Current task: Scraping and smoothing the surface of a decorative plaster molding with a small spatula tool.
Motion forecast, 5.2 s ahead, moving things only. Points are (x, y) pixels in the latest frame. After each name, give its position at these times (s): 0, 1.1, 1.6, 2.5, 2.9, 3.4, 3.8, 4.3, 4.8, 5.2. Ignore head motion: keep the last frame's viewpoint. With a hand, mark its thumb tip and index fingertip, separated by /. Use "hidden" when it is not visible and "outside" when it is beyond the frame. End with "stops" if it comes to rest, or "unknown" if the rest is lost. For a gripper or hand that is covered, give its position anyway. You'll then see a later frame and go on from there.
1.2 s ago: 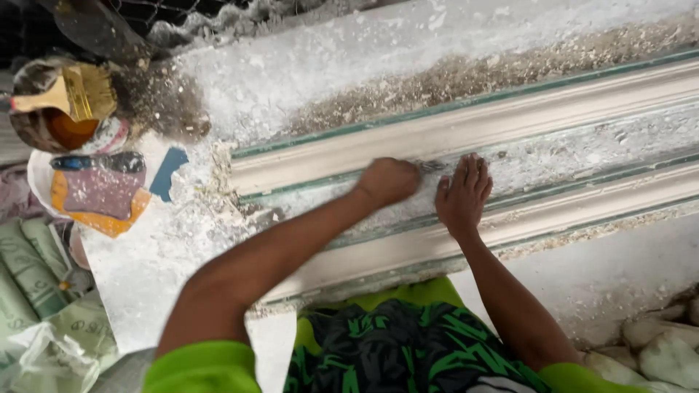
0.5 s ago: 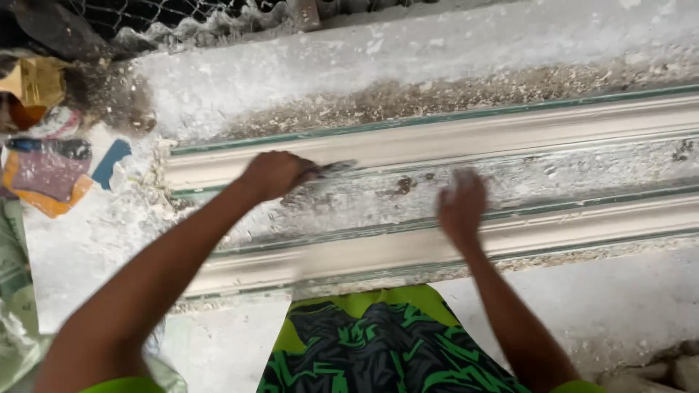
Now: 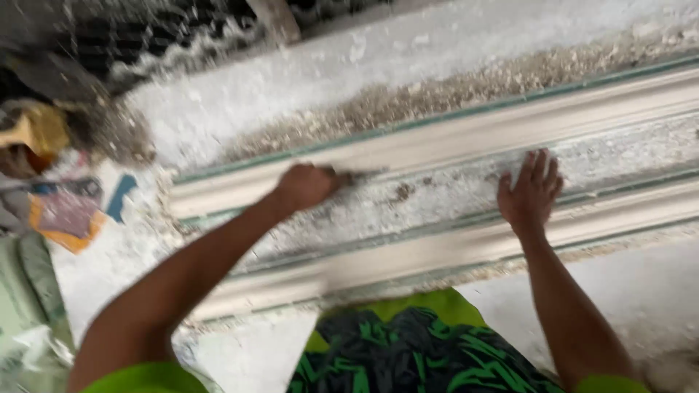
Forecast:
small metal spatula: (358, 176) (414, 162) (455, 153) (459, 154) (452, 151) (508, 138) (604, 116) (652, 118) (554, 144) (584, 138)
left hand: (340, 185)/(350, 173) (390, 173)/(404, 159) (434, 160)/(446, 150) (439, 159)/(454, 145) (434, 164)/(449, 145) (484, 150)/(502, 132) (571, 129)/(594, 110) (617, 123)/(634, 108) (524, 158)/(552, 142) (551, 150)/(565, 136)
right hand: (507, 174)/(535, 151) (512, 171)/(535, 150) (512, 173)/(536, 151) (632, 165)/(628, 155) (684, 126)/outside (691, 122)/outside (688, 126)/outside (693, 128)/outside (687, 127)/outside outside

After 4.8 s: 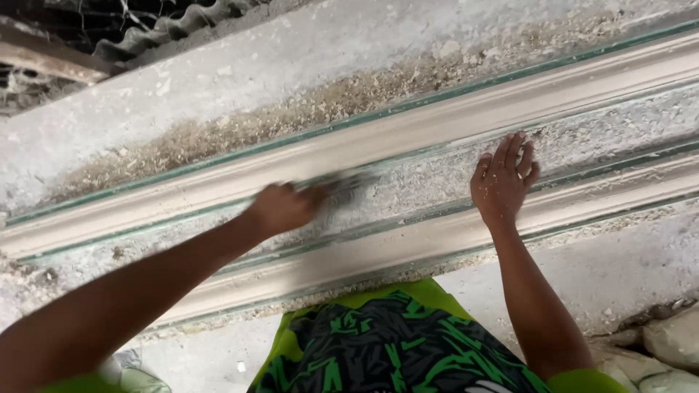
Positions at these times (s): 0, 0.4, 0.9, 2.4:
small metal spatula: (343, 184) (370, 178) (466, 148) (507, 123)
left hand: (314, 200)/(338, 183) (335, 192)/(353, 176) (434, 158)/(443, 153) (500, 133)/(480, 129)
right hand: (487, 158)/(511, 135) (515, 176)/(536, 151) (517, 178)/(536, 157) (675, 108)/(696, 86)

